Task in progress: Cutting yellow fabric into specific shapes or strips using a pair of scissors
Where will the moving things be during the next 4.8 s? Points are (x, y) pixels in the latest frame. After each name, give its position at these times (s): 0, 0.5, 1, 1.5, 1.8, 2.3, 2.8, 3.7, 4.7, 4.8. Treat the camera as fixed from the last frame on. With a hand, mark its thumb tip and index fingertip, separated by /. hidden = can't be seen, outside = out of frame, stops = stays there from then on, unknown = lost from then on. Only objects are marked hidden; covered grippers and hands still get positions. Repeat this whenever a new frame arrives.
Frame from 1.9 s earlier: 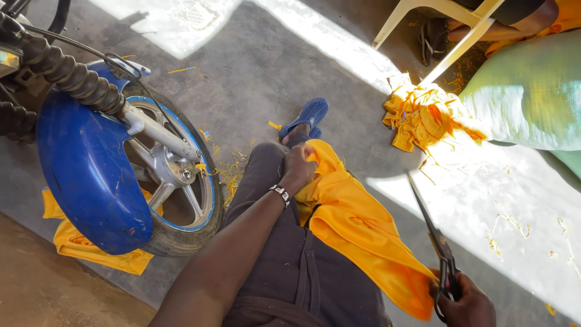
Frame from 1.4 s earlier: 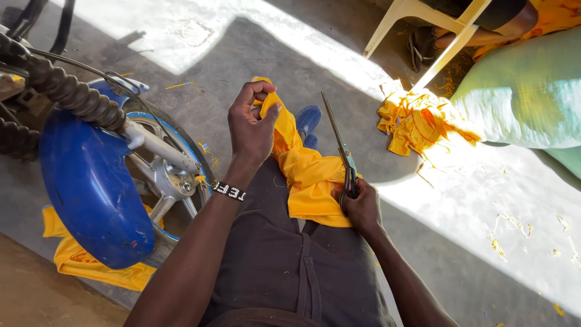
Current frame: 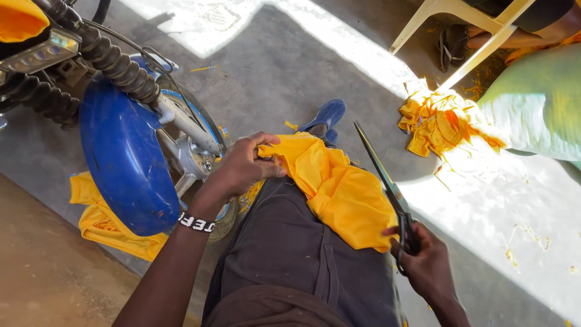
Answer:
yellow fabric garment: (336, 186) (344, 183) (341, 184) (342, 175) (346, 175) (347, 179) (334, 197) (341, 193) (335, 183) (338, 181)
black-handled scissors: (393, 193) (307, 159) (318, 156) (321, 151) (325, 153) (327, 157) (352, 179) (370, 214) (295, 156) (298, 156)
left hand: (279, 167)/(282, 143) (274, 163)/(274, 160) (298, 193)/(300, 183) (302, 185)/(305, 186) (306, 177)/(304, 184) (306, 187)/(306, 189) (301, 178)/(303, 181) (294, 178)/(298, 179) (256, 175)/(262, 185) (262, 172)/(266, 183)
right hand: (391, 242)/(387, 234) (300, 195)/(312, 197) (301, 190)/(315, 196) (309, 182)/(319, 183) (312, 186)/(322, 187) (313, 190)/(324, 192) (351, 219)/(371, 216) (385, 260)/(418, 255) (295, 195)/(310, 192) (296, 194)/(311, 192)

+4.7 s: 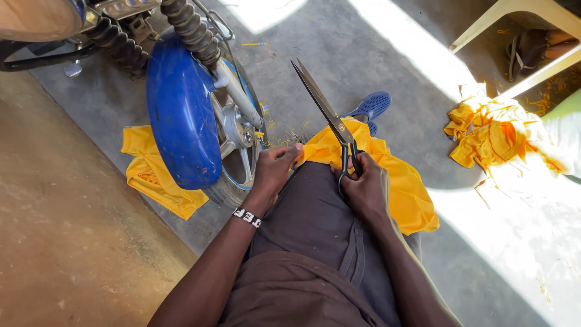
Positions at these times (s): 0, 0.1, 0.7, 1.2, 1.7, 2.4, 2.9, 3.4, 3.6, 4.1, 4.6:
yellow fabric garment: (377, 163) (380, 162) (385, 161) (368, 156) (384, 159) (381, 156) (380, 155) (383, 159) (366, 174) (379, 192) (374, 186)
black-handled scissors: (341, 130) (344, 131) (372, 139) (383, 141) (372, 140) (369, 140) (368, 139) (370, 145) (378, 165) (401, 185) (378, 172)
left hand: (298, 144)/(301, 155) (304, 142)/(305, 154) (330, 132)/(329, 138) (321, 150)/(322, 136) (328, 160)/(332, 154) (325, 152)/(327, 154) (313, 154)/(315, 142) (318, 158)/(321, 160) stops
right hand: (334, 169)/(350, 169) (334, 168)/(350, 169) (355, 172)/(367, 181) (365, 169)/(375, 179) (357, 171)/(367, 179) (357, 172)/(367, 179) (356, 171)/(364, 179) (361, 180)/(375, 183) (383, 205)/(403, 198) (433, 229)/(448, 222) (429, 209)/(435, 198)

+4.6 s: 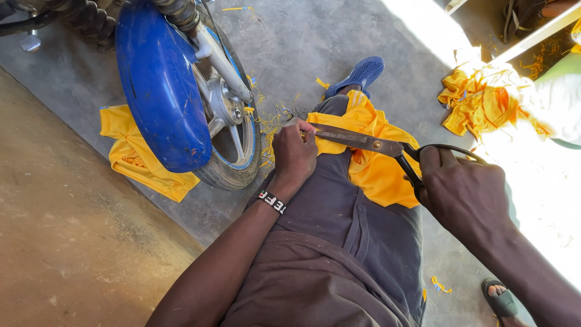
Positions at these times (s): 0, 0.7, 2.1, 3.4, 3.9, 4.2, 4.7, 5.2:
yellow fabric garment: (372, 159) (373, 162) (371, 159) (390, 132) (366, 137) (365, 142) (367, 137) (367, 147)
black-handled scissors: (378, 144) (394, 151) (375, 148) (357, 102) (388, 94) (392, 94) (373, 99) (381, 128)
left hand: (312, 131)/(312, 133) (309, 137)/(311, 135) (309, 134)/(309, 135) (334, 149)/(345, 142) (332, 124)/(342, 107) (338, 140)/(348, 124) (336, 136)/(340, 138) (318, 121)/(323, 123)
right hand: (431, 180)/(437, 168) (437, 189)/(449, 178) (425, 178)/(435, 169) (338, 153)/(354, 149) (365, 138)/(376, 141) (367, 137)/(377, 140) (358, 142)/(366, 145) (377, 171)/(401, 170)

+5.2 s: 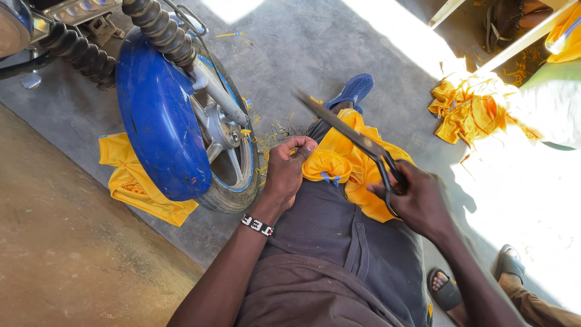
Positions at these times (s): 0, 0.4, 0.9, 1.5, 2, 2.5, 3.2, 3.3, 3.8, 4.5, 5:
yellow fabric garment: (359, 165) (364, 161) (366, 158) (372, 174) (372, 168) (370, 176) (367, 148) (371, 149) (377, 164) (373, 163) (381, 165)
black-handled scissors: (370, 147) (407, 180) (400, 182) (430, 186) (419, 196) (407, 187) (345, 115) (351, 122) (340, 144) (391, 186) (396, 207)
left hand: (310, 143)/(314, 144) (318, 141)/(320, 143) (325, 144)/(327, 143) (289, 124)/(294, 139) (333, 151)/(333, 152) (305, 132)/(306, 132) (318, 159)/(330, 171) (320, 148)/(329, 163) (321, 154)/(320, 160) (329, 171)/(318, 141) (344, 175)/(327, 128)
right hand: (370, 189)/(392, 187) (423, 225)/(460, 224) (433, 225)/(456, 221) (440, 227)/(480, 237) (429, 237)/(468, 244) (415, 227)/(450, 233) (332, 172)/(349, 168) (333, 183)/(354, 178) (325, 196)/(339, 189) (386, 230)/(395, 228) (392, 254)/(422, 256)

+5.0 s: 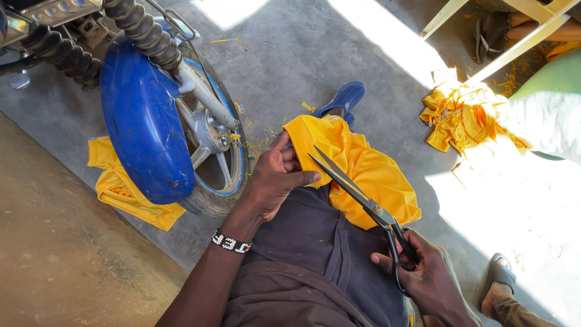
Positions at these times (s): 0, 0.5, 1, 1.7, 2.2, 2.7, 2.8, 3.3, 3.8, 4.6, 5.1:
yellow fabric garment: (359, 168) (359, 172) (363, 176) (367, 180) (365, 178) (364, 179) (364, 179) (337, 166) (337, 164) (343, 167) (345, 166)
black-handled scissors: (377, 211) (410, 226) (525, 254) outside hidden hidden hidden hidden hidden hidden hidden
scissors with blue cloth-wrapped handle: hidden hidden hidden hidden hidden outside outside (407, 212) (353, 187) (365, 168) (371, 196)
left hand: (321, 177)/(308, 130) (322, 179)/(309, 139) (325, 182)/(312, 147) (327, 183)/(315, 150) (332, 181)/(300, 145) (332, 181)/(301, 145) (332, 182)/(301, 146) (323, 174)/(298, 150) (362, 199)/(364, 215) (294, 156)/(299, 155) (279, 154)/(276, 153)
right hand: (372, 257)/(401, 260) (390, 250)/(407, 256) (505, 278)/(499, 282) outside/(570, 322) unknown

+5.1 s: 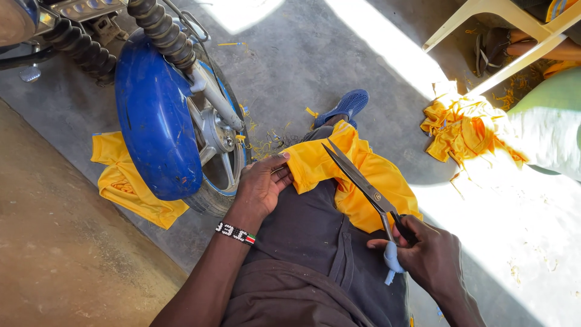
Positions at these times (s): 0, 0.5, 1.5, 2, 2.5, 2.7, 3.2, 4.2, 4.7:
yellow fabric garment: (352, 168) (355, 169) (367, 173) (373, 175) (370, 172) (368, 170) stops
scissors with blue cloth-wrapped handle: (377, 198) (384, 200) (384, 213) (372, 211) (367, 209) (364, 206) (357, 201) stops
left hand: (288, 154)/(285, 153) (304, 163)/(306, 150) (340, 178)/(330, 147) (348, 187)/(339, 159) (345, 185)/(336, 156) (342, 183)/(331, 151) (344, 187)/(331, 158) (337, 187)/(330, 158) (339, 188)/(329, 159)
right hand: (368, 246)/(403, 242) (374, 239)/(418, 242) (372, 267)/(406, 262) (359, 265)/(397, 255) (355, 261)/(393, 253) (353, 258)/(393, 250) (342, 255)/(386, 243) (338, 256)/(376, 237) (341, 253)/(376, 246)

